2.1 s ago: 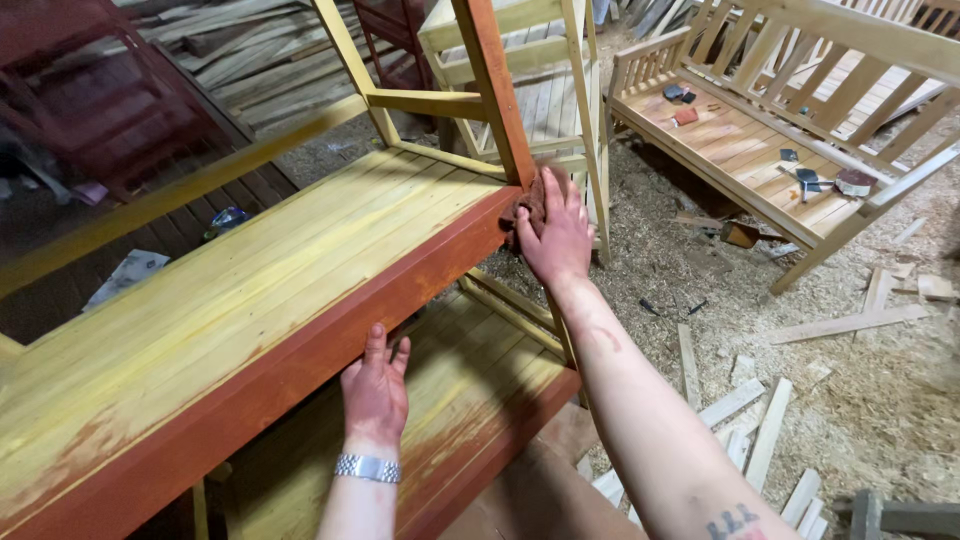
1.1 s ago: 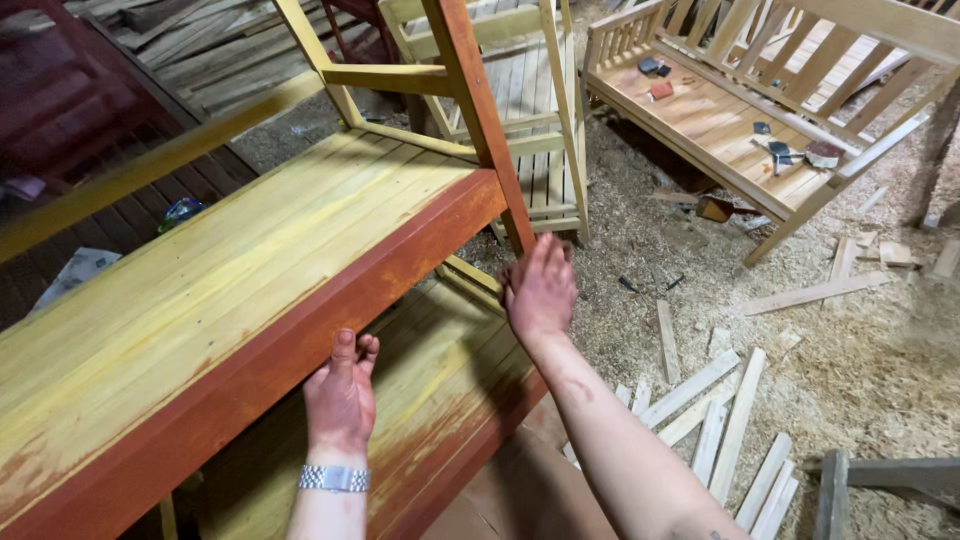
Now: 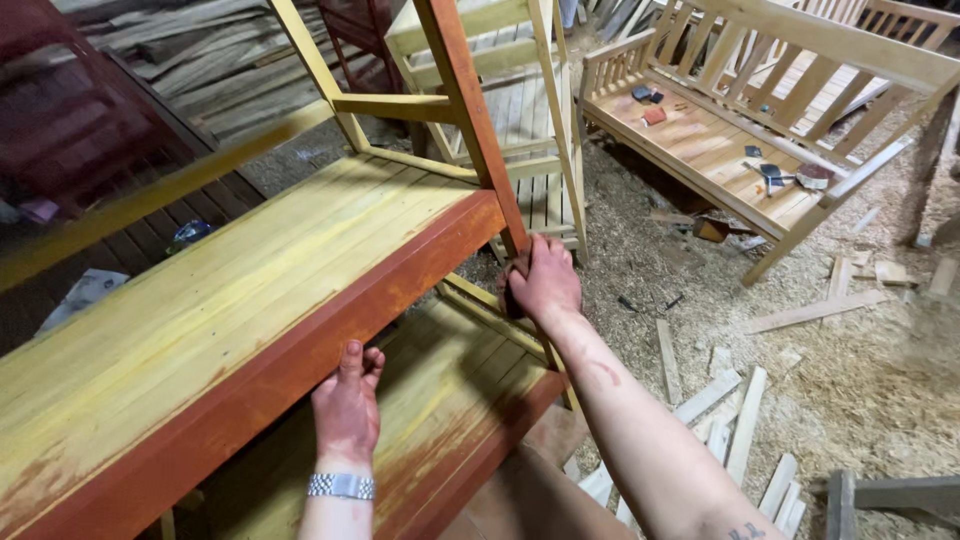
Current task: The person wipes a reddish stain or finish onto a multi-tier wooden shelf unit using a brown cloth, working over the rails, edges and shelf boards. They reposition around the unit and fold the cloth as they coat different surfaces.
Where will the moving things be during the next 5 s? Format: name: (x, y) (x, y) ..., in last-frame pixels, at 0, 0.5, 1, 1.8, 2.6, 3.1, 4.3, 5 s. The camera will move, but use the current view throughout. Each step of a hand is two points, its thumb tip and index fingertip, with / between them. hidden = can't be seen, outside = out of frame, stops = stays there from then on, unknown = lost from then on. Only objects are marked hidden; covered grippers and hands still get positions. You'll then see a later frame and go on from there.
brown staining cloth: (514, 285) (553, 255) (522, 280) (511, 260) (540, 312) (506, 289) (521, 385) (469, 433)
left hand: (350, 348)/(356, 342) (354, 349)/(359, 342) (353, 347)/(364, 349) (352, 347)/(357, 342) (352, 348)/(357, 341) (350, 349)/(356, 345) (366, 433)/(389, 428) (433, 438)/(435, 417)
right hand: (514, 272)/(538, 230) (582, 238)/(605, 222) (529, 272)/(535, 239) (523, 257)/(529, 227) (543, 292)/(543, 261) (510, 296)/(544, 241) (533, 358)/(555, 347) (484, 404)/(514, 371)

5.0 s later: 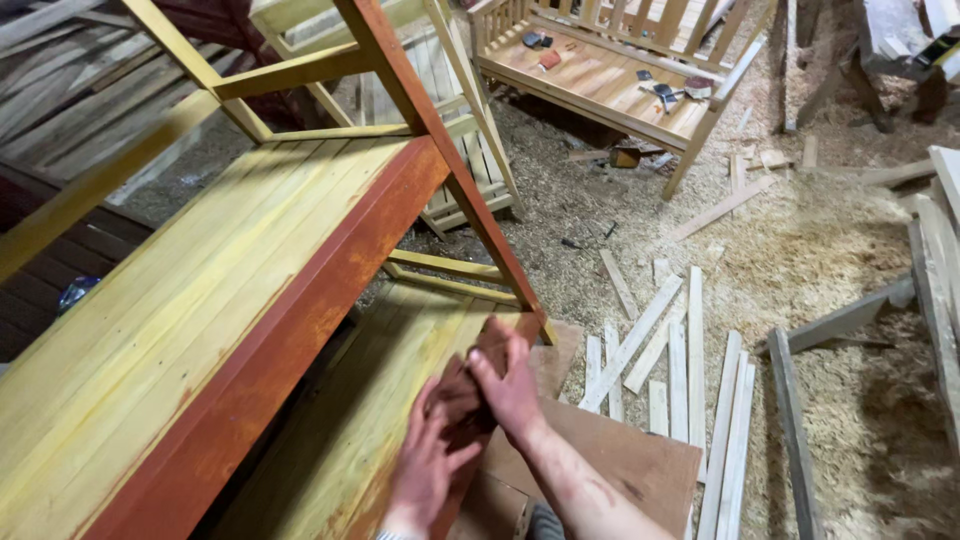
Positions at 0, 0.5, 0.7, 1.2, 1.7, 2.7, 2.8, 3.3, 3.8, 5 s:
brown staining cloth: (465, 393) (517, 293) (529, 210) (471, 233) (521, 315) (498, 347) (499, 345) (493, 350) (492, 349) (510, 301)
left hand: (431, 409)/(427, 391) (486, 293)/(484, 279) (453, 316)/(456, 302) (430, 353)/(442, 347) (445, 379)/(456, 374) (458, 354)/(474, 336) (457, 354)/(473, 333) (448, 358)/(468, 337) (439, 359)/(456, 336) (472, 366)/(471, 356)
right hand: (472, 360)/(493, 321) (530, 301)/(531, 283) (520, 222)/(546, 190) (454, 253)/(493, 211) (521, 328)/(536, 299) (531, 358)/(533, 353) (527, 365)/(535, 358) (516, 375)/(513, 369) (578, 319)/(573, 321) (509, 326)/(527, 285)

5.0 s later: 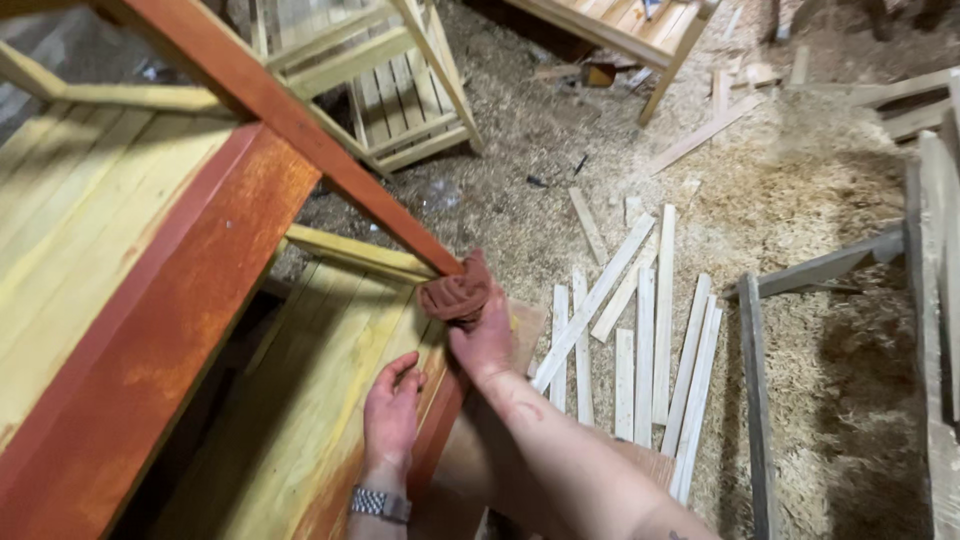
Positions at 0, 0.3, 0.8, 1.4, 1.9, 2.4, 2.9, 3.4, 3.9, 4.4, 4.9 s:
brown staining cloth: (458, 294) (475, 312) (504, 318) (497, 327) (464, 389) (484, 385) (488, 381) (489, 386) (490, 389) (495, 386) (498, 372)
left hand: (416, 371)/(416, 356) (413, 384)/(417, 373) (403, 413)/(408, 400) (423, 413)/(428, 402) (429, 380)/(430, 358) (454, 383)/(439, 368) (471, 414)/(465, 396) (482, 425)/(479, 408) (484, 435)/(481, 415) (479, 443)/(475, 425) (482, 432)/(480, 413)
right hand: (457, 324)/(478, 273) (474, 326)/(495, 282) (502, 314)/(517, 294) (497, 326)/(496, 305) (491, 407)/(476, 353) (525, 337)/(528, 328) (502, 341)/(513, 316) (503, 351)/(525, 310) (499, 353)/(510, 319) (521, 344)/(513, 332) (535, 319)/(514, 319)

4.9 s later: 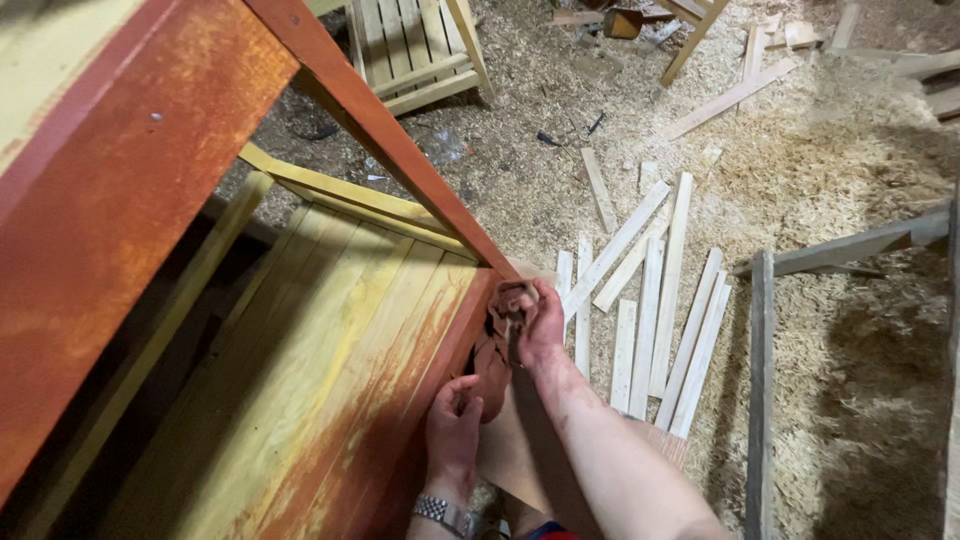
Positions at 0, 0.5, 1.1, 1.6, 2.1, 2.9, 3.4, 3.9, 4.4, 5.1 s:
brown staining cloth: (499, 337) (496, 342) (498, 355) (496, 345) (493, 358) stops
left hand: (480, 398)/(478, 379) (479, 394)/(477, 374) (489, 406)/(489, 386) (480, 406)/(480, 384) (480, 405)/(479, 385) (478, 406)/(477, 384) (480, 405)/(480, 383) (475, 406)/(476, 385) (473, 411)/(473, 389) (460, 390)/(455, 365)
right hand: (543, 284)/(520, 282) (566, 270)/(528, 270) (535, 332)/(531, 330) (534, 306)/(526, 303) (547, 267)/(528, 273) (556, 274)/(526, 274) (564, 286)/(527, 281) (557, 282)/(527, 282) (562, 289)/(532, 287) (521, 292)/(522, 273)

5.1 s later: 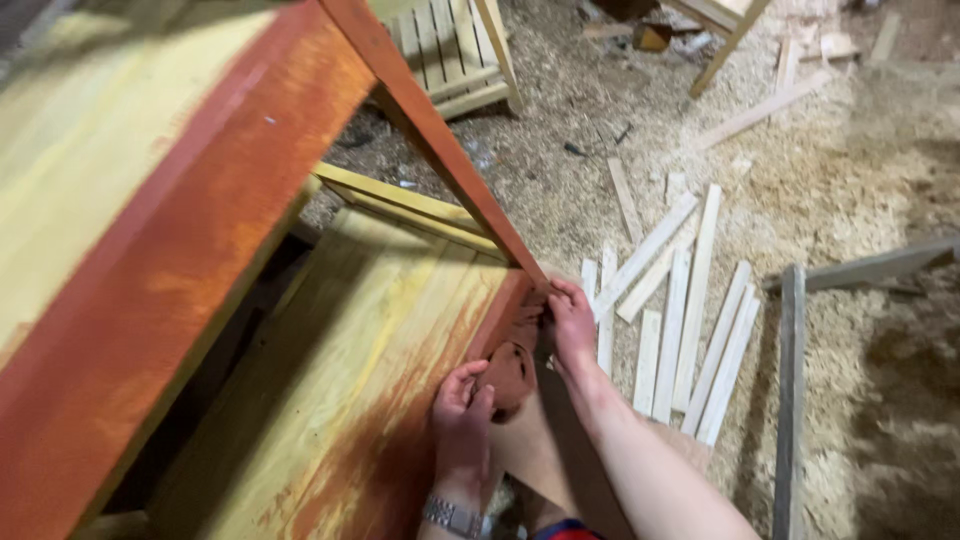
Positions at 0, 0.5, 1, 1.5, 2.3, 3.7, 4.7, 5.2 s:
brown staining cloth: (513, 360) (474, 314) (514, 269) (491, 328) (493, 308) (470, 311) (449, 285) (394, 233)
left hand: (487, 385)/(482, 361) (451, 337)/(441, 313) (443, 339)/(433, 318) (450, 369)/(441, 341) (469, 364)/(461, 340) (434, 364)/(420, 345) (421, 355)/(408, 333) (391, 329)/(375, 305)
right hand: (547, 295)/(548, 276) (491, 244)/(513, 202) (443, 252)/(498, 192) (526, 278)/(536, 276) (519, 286)/(542, 241) (572, 236)/(553, 240) (526, 190)/(521, 177) (490, 117)/(488, 84)

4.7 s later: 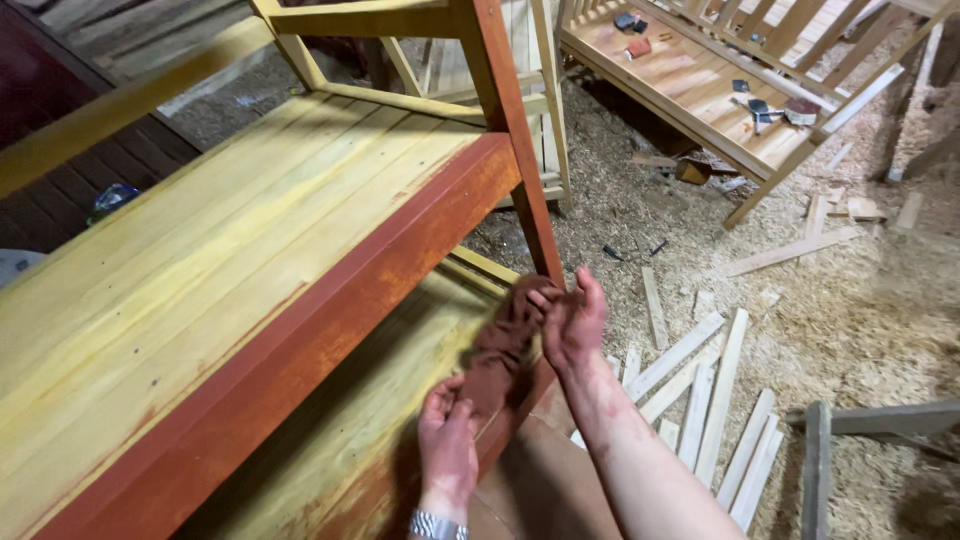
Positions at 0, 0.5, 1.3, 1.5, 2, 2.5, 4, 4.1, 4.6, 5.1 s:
brown staining cloth: (504, 342) (479, 286) (492, 278) (483, 283) (529, 277) (473, 273) (508, 286) (511, 285) (511, 351) (530, 380)
left hand: (468, 399)/(459, 376) (453, 367)/(444, 344) (453, 370)/(444, 346) (460, 363)/(451, 340) (464, 361)/(454, 337) (453, 360)/(444, 333) (448, 365)/(436, 340) (452, 361)/(440, 336) (466, 384)/(456, 359) (505, 424)/(503, 399)
right hand: (585, 274)/(577, 264) (581, 215)/(573, 191) (591, 209)/(581, 178) (562, 184)/(559, 160) (627, 254)/(632, 217) (569, 216)/(557, 173) (570, 136)/(520, 113) (561, 145)/(516, 124) (566, 258)/(534, 260) (574, 340)/(576, 321)

